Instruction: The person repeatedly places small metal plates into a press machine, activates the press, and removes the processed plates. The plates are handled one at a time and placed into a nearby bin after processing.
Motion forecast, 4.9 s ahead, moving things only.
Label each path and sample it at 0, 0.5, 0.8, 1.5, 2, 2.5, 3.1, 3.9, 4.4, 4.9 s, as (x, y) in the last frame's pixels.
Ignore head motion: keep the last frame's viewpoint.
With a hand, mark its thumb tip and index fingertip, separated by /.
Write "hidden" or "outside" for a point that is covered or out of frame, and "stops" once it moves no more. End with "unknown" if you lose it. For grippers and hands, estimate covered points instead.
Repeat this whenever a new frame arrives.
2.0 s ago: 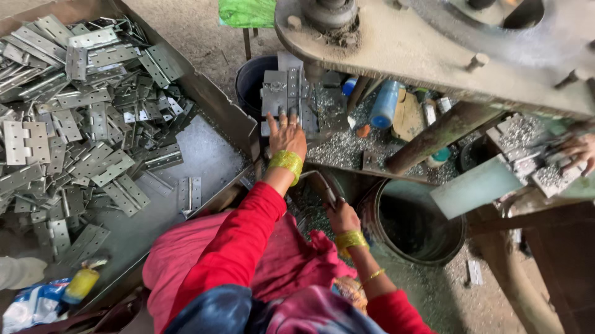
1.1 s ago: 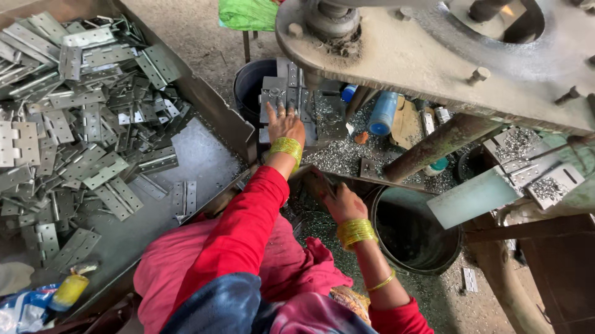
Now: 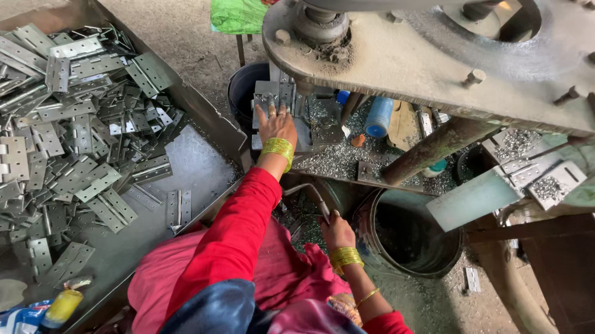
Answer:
bent metal press lever: (318, 198) (320, 181) (314, 169) (316, 173) (315, 171) (319, 179) (321, 182) (318, 193) (319, 197) (320, 187)
steel hinge: (286, 97) (285, 120) (291, 143) (295, 143) (294, 130) (293, 123) (290, 118) (287, 107) (287, 97) (287, 97)
left hand: (288, 125)/(287, 112) (292, 140)/(290, 125) (298, 150)/(294, 138) (292, 159)/(294, 154) (304, 143)/(293, 133) (300, 134)/(291, 128) (295, 131)/(291, 122) (291, 130)/(288, 120) (291, 123)/(288, 116) (291, 123)/(287, 115)
right hand: (320, 217)/(331, 216) (328, 193)/(338, 182) (327, 169)/(333, 170) (323, 175)/(332, 172) (323, 180)/(333, 175) (325, 193)/(334, 183) (327, 197)/(336, 196) (319, 218)/(329, 214) (319, 216)/(331, 214) (318, 209)/(331, 206)

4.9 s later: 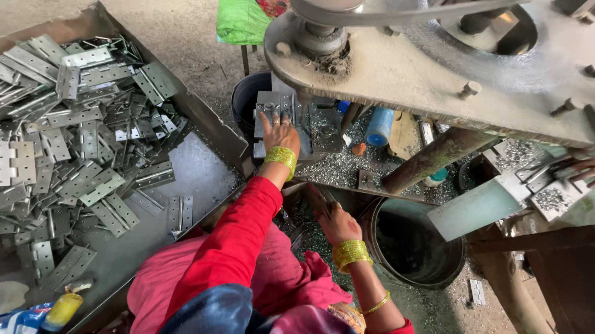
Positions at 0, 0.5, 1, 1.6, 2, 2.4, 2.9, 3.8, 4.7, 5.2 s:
bent metal press lever: (321, 195) (323, 200) (332, 156) (335, 154) (333, 156) (331, 155) (319, 170) (321, 180) (325, 191) (325, 189)
steel hinge: (71, 267) (71, 267) (71, 267) (71, 267) (59, 248) (131, 226) (210, 196) (292, 134) (290, 133) (289, 126)
steel hinge: (180, 213) (180, 213) (180, 213) (160, 192) (185, 207) stops
steel hinge: hidden (43, 256) (154, 226) (161, 205) hidden hidden hidden (159, 217) stops
left hand: (293, 131)/(289, 124) (293, 133)/(293, 122) (162, 217)/(156, 211) (182, 203)/(179, 189) (96, 228)/(66, 236) (161, 213)/(166, 214) (213, 181)/(214, 175) (310, 151)/(301, 146) (299, 148)/(295, 140) (296, 145)/(294, 141)
right hand: (319, 217)/(332, 214) (326, 222)/(335, 222) (353, 165)/(357, 159) (360, 150)/(362, 145) (365, 155)/(363, 148) (362, 154)/(363, 150) (337, 180)/(341, 179) (322, 205)/(333, 186) (329, 208)/(340, 206) (329, 207)/(340, 203)

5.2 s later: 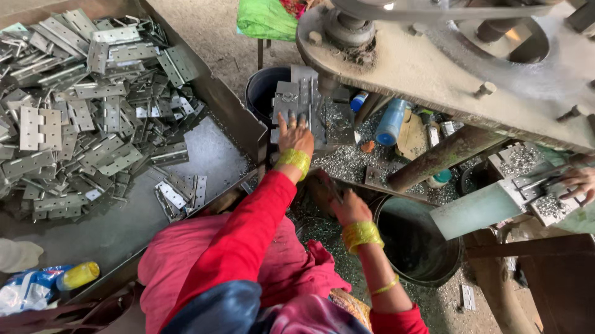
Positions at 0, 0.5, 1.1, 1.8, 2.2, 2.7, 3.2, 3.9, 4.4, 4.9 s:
bent metal press lever: (330, 184) (332, 185) (326, 197) (323, 171) (330, 169) (327, 171) (326, 196) stops
steel hinge: (308, 91) (308, 82) (308, 77) (308, 72) (308, 72) hidden hidden hidden hidden hidden
steel hinge: (304, 118) (304, 109) (306, 99) (303, 145) (311, 128) (311, 125) (303, 122) (303, 110) (306, 105) (304, 100)
left hand: (306, 138)/(305, 135) (306, 133)/(304, 127) (308, 122)/(305, 113) (304, 158)/(307, 146) (322, 137)/(321, 128) (312, 137)/(307, 128) (308, 137)/(302, 124) (307, 134)/(305, 130) (304, 135)/(303, 125) (306, 123)/(304, 111)
right hand: (333, 202)/(344, 199) (331, 200)/(343, 200) (326, 215)/(336, 213) (335, 162)/(342, 160) (336, 163)/(343, 164) (330, 177)/(340, 170) (323, 220)/(332, 217) (326, 215)/(334, 213) (326, 218)/(335, 218) (322, 221)/(332, 218)

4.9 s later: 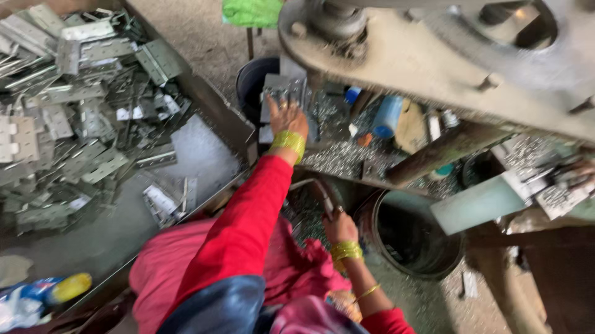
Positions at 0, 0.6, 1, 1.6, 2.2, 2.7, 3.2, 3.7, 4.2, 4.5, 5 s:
bent metal press lever: (323, 191) (330, 162) (325, 151) (321, 155) (317, 155) (316, 158) (318, 165) (322, 188) (323, 183) (323, 190) (324, 188)
steel hinge: hidden hidden hidden (180, 179) (178, 181) (301, 128) (300, 126) (297, 115) (298, 116) (297, 114) (298, 109)
steel hinge: (160, 199) (160, 199) (164, 184) (164, 178) (162, 193) (160, 207) stops
left hand: (301, 117)/(298, 104) (231, 177)/(234, 167) (210, 195)/(172, 173) (201, 187)/(174, 176) (178, 185)/(172, 179) (305, 139)/(305, 128) (299, 144)/(294, 133) (301, 129)/(295, 117) (302, 137)/(293, 127) (298, 137)/(294, 127) (300, 131)/(295, 123)
right hand: (321, 216)/(332, 212) (345, 187)/(354, 179) (342, 148)/(350, 145) (336, 156)/(341, 156) (330, 155)/(337, 159) (323, 163)/(329, 164) (319, 184)/(329, 175) (329, 208)/(338, 201) (324, 199)/(333, 192) (324, 206)/(332, 200) (324, 209)/(335, 206)

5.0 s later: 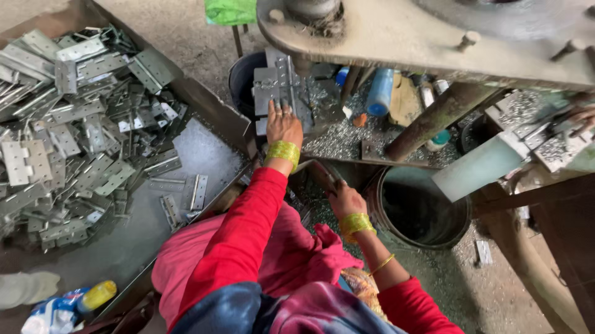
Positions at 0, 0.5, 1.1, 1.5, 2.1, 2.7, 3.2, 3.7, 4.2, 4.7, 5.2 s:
steel hinge: (287, 72) (287, 73) (288, 72) (288, 71) (287, 71) (287, 71) (285, 68) (284, 65) (287, 61) (284, 57) hidden
steel hinge: (290, 100) (289, 101) (291, 100) (291, 100) (291, 100) (290, 100) (288, 97) (285, 93) (288, 88) (288, 81) (286, 82)
left hand: (295, 121)/(289, 115) (292, 122)/(288, 118) (293, 123)/(288, 117) (294, 121)/(289, 116) (294, 123)/(290, 123) (294, 120)/(288, 114) (294, 122)/(292, 114) (291, 113)/(288, 101) (292, 120)/(289, 112) (294, 106)/(290, 97) (290, 104)/(287, 96)

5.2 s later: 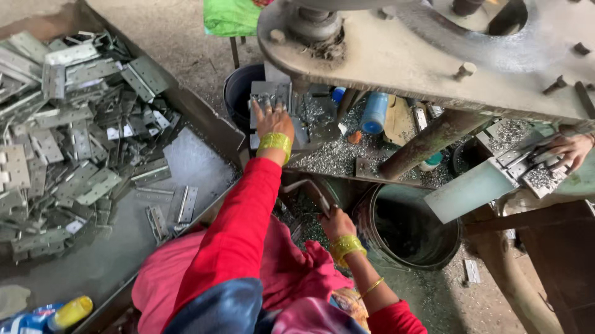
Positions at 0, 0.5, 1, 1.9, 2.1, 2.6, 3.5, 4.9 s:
bent metal press lever: (318, 193) (314, 172) (312, 172) (318, 182) (316, 192) (318, 191) (318, 181) (319, 189)
steel hinge: (283, 96) (289, 143) (290, 132) (284, 118) (283, 123) (284, 113) stops
left hand: (285, 118)/(283, 110) (297, 148)/(293, 137) (296, 144)/(281, 132) (293, 128)/(282, 117) (293, 137)/(284, 126) (290, 134)/(284, 124) (287, 141)/(286, 132) (289, 139)/(287, 128)
right hand: (320, 212)/(329, 209) (321, 174)/(329, 168) (319, 179)/(329, 175) (320, 196)/(329, 189) (318, 215)/(330, 208) (317, 206)/(325, 195) (317, 199)/(329, 196) (318, 208)/(329, 203)

